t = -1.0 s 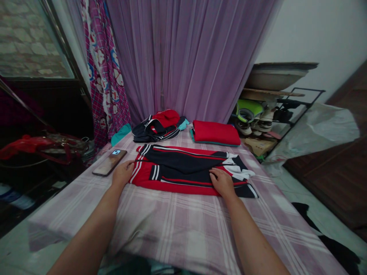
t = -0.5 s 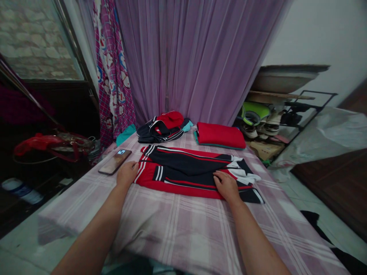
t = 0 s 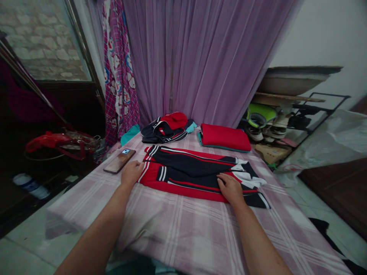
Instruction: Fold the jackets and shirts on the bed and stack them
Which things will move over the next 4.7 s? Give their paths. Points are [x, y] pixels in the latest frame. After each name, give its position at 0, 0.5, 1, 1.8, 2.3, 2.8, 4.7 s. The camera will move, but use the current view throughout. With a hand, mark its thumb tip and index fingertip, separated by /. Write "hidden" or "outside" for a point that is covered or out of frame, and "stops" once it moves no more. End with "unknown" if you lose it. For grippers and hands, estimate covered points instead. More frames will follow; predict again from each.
red, navy and white track jacket: [196, 174] [196, 173] [196, 174] [197, 174] [193, 177] [181, 175] [212, 175]
left hand: [142, 163]/[141, 166] [145, 166]/[140, 168] [144, 166]/[140, 168] [141, 167]/[140, 171] [141, 170]/[139, 173] [140, 175]/[138, 177] unknown
right hand: [219, 179]/[215, 176] [219, 179]/[216, 176] [219, 179]/[216, 176] [219, 178]/[216, 176] [186, 151]/[183, 149] [154, 151]/[149, 147] [220, 159]/[214, 158]

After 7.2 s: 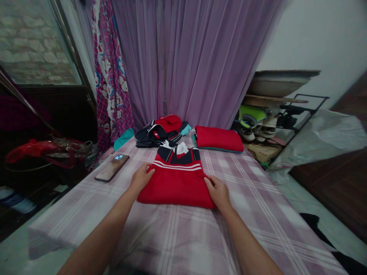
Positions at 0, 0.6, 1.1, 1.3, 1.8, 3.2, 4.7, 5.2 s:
left hand: [153, 169]/[152, 166] [174, 180]/[174, 170] [168, 181]/[168, 171] [161, 181]/[161, 172] [155, 184]/[156, 181] [140, 170]/[140, 172] [171, 164]/[168, 156] [163, 165]/[160, 159]
right hand: [206, 178]/[203, 178] [196, 178]/[194, 167] [191, 186]/[191, 176] [193, 191]/[191, 179] [207, 213]/[197, 182] [212, 178]/[211, 178] [186, 165]/[189, 158] [192, 165]/[196, 160]

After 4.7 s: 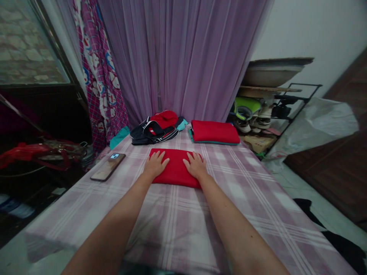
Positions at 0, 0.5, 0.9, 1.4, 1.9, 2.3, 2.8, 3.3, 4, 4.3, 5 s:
left hand: [167, 160]/[164, 152] [159, 162]/[157, 156] [159, 162]/[157, 156] [158, 162]/[157, 156] [158, 163]/[156, 157] [158, 163]/[156, 157] [158, 163]/[156, 157] [158, 163]/[156, 157] [158, 163]/[156, 157] [158, 163]/[156, 157] [155, 162]/[156, 157]
right hand: [182, 161]/[185, 154] [189, 161]/[193, 155] [194, 166]/[196, 160] [196, 167]/[196, 161] [196, 167]/[196, 161] [196, 167]/[196, 162] [196, 167]/[196, 162] [196, 167]/[196, 162] [196, 167]/[196, 162] [196, 167]/[196, 162] [198, 167]/[199, 162]

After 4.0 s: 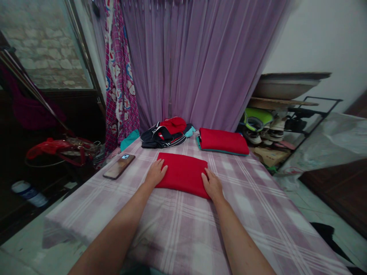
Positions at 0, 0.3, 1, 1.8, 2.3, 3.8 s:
red, navy and white track jacket: [183, 173] [183, 174] [183, 173] [182, 173] [182, 173] [215, 130]
left hand: [166, 166]/[164, 160] [166, 166]/[164, 160] [163, 165]/[164, 160] [157, 168]/[153, 168] [157, 168]/[153, 169] [197, 124]/[195, 121]
right hand: [203, 174]/[203, 168] [203, 174]/[203, 168] [205, 174]/[206, 169] [207, 174]/[206, 176] [207, 175]/[206, 176] [231, 130]/[238, 130]

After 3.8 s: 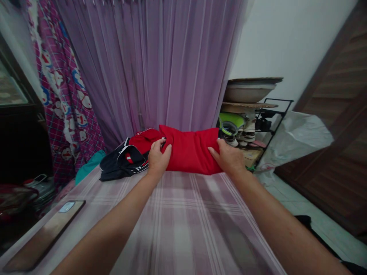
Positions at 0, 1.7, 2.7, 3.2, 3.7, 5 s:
red, navy and white track jacket: [191, 151] [203, 149] stops
red, navy and white jacket with blue badge: [136, 149] hidden [133, 167] [136, 185] [175, 181] [161, 194]
right hand: [210, 148]/[218, 145] [206, 193]/[205, 191] [186, 205]/[186, 188] [183, 224]/[178, 222] [254, 197]/[251, 191] [251, 189]/[250, 189]

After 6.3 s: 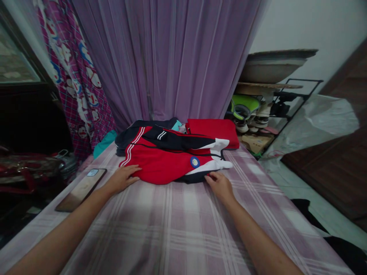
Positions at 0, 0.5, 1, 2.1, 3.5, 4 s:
red, navy and white jacket with blue badge: [172, 157] [179, 158] [177, 178] [176, 178] [162, 167] [162, 167]
left hand: [140, 178]/[142, 171] [127, 160]/[127, 162] [139, 162]/[138, 159] [124, 168]/[123, 160] [119, 187]/[119, 186] [119, 190]/[121, 185]

